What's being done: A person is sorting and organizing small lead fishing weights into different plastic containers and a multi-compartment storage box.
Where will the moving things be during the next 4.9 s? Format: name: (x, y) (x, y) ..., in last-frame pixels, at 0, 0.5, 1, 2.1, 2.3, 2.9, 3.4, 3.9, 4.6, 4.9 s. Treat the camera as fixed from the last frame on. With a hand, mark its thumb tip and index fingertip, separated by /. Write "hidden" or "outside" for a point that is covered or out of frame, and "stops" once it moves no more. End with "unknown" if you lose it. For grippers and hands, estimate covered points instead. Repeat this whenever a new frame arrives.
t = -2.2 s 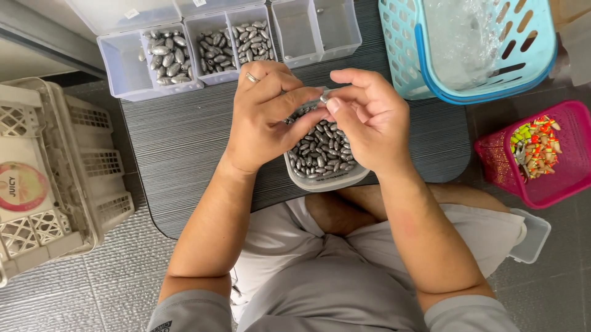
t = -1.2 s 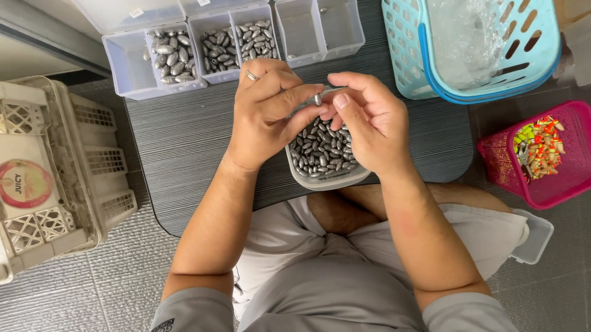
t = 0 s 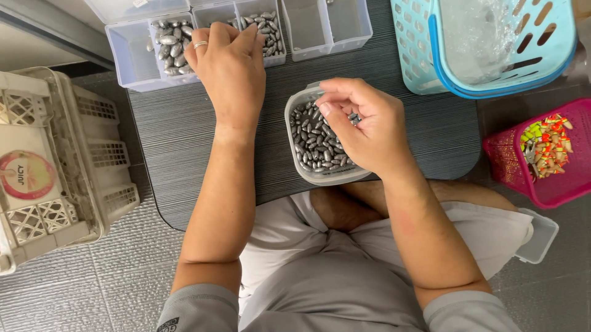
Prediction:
large oval lead weight: hidden hidden (313, 112) (329, 106) (328, 106) (327, 108) (326, 111) (326, 109) stops
left hand: (259, 37)/(254, 27) (279, 41)/(272, 24) (313, 82)/(313, 62) (339, 118)/(336, 95) stops
right hand: (323, 108)/(323, 89) (309, 153)/(303, 143) (316, 118)/(316, 96) (341, 101)/(341, 73) (332, 108)/(339, 71) (336, 106)/(334, 73) (330, 111)/(337, 66) (335, 109)/(344, 65) (334, 111)/(341, 65) (338, 107)/(339, 60)

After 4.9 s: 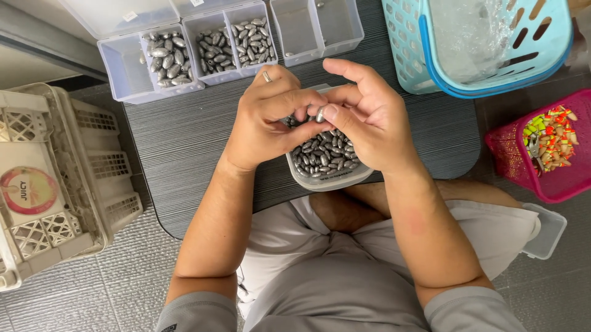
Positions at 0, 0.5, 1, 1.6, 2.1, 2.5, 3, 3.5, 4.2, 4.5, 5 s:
large oval lead weight: (320, 114) (322, 107) (321, 102) hidden hidden hidden hidden hidden hidden hidden hidden
left hand: (330, 125)/(324, 105) (330, 121)/(317, 103) (322, 115)/(315, 104) (196, 43)/(178, 38) (137, 57)/(139, 60) (113, 56)/(114, 52) (297, 114)/(298, 110) (317, 121)/(325, 122) (322, 155)/(328, 119) (326, 141)/(324, 124) (326, 137)/(322, 111)
right hand: (327, 112)/(326, 65) (334, 106)/(336, 65) (329, 112)/(339, 69) (316, 121)/(319, 83) (307, 126)/(304, 94) (308, 129)/(305, 97) (316, 151)/(308, 141) (321, 165)/(324, 164) (334, 134)/(340, 98) (329, 137)/(332, 96) (328, 128)/(327, 92)

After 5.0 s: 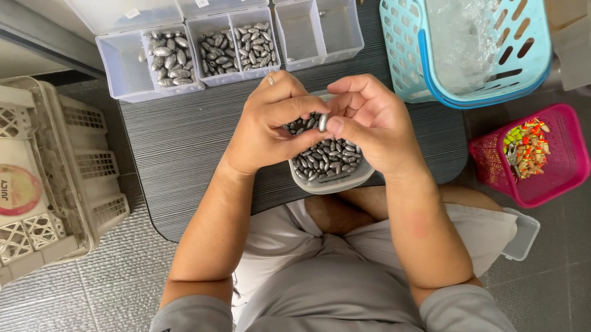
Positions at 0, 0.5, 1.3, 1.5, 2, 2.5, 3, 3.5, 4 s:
left hand: (330, 135)/(328, 110) (330, 132)/(326, 112) (154, 39)/(132, 37) (173, 42)/(150, 38) (180, 46)/(172, 42) (221, 43)/(205, 31) (257, 52)/(254, 48) (276, 67)/(274, 60) (325, 126)/(327, 107)
right hand: (332, 127)/(332, 91) (337, 117)/(325, 84) (320, 130)/(314, 107) (316, 131)/(311, 109) (314, 134)/(308, 111) (299, 161)/(297, 146) (310, 146)/(299, 132) (303, 151)/(302, 147) (322, 119)/(325, 72)

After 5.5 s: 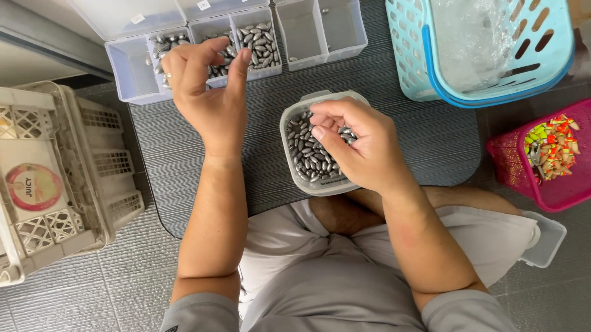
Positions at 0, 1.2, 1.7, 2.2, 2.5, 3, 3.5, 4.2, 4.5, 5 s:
tiny lead weight: hidden hidden hidden hidden hidden (327, 111) (336, 62) (293, 28) stops
left hand: (249, 51)/(230, 44) (301, 103)/(305, 91) (296, 106)/(300, 97) (293, 114)/(298, 107) (291, 114)/(294, 107) (291, 102)/(298, 102) (298, 94)/(304, 90) (297, 101)/(313, 88) (298, 101)/(319, 87) (300, 103)/(319, 88)
right hand: (317, 134)/(312, 111) (311, 144)/(304, 137) (305, 149)/(294, 139) (310, 146)/(313, 146) (310, 145)/(314, 146) (339, 104)/(330, 99) (349, 70)/(343, 61) (326, 52)/(321, 48) (293, 127)/(291, 129) (292, 132)/(299, 130)

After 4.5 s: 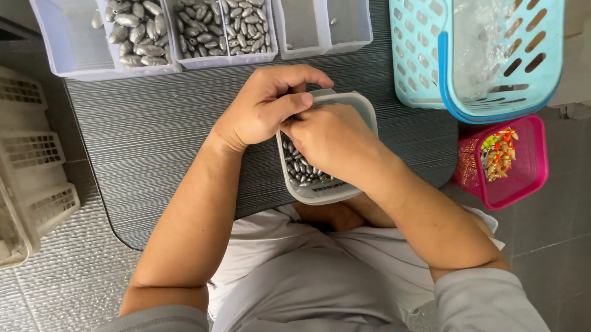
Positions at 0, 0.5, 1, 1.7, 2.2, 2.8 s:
tiny lead weight: hidden hidden (312, 135) (324, 106) hidden hidden
right hand: (294, 128)/(290, 129) (287, 131)/(294, 128) (320, 130)/(311, 132) (335, 104)/(326, 105) (354, 20)/(353, 14) (285, 126)/(292, 130)

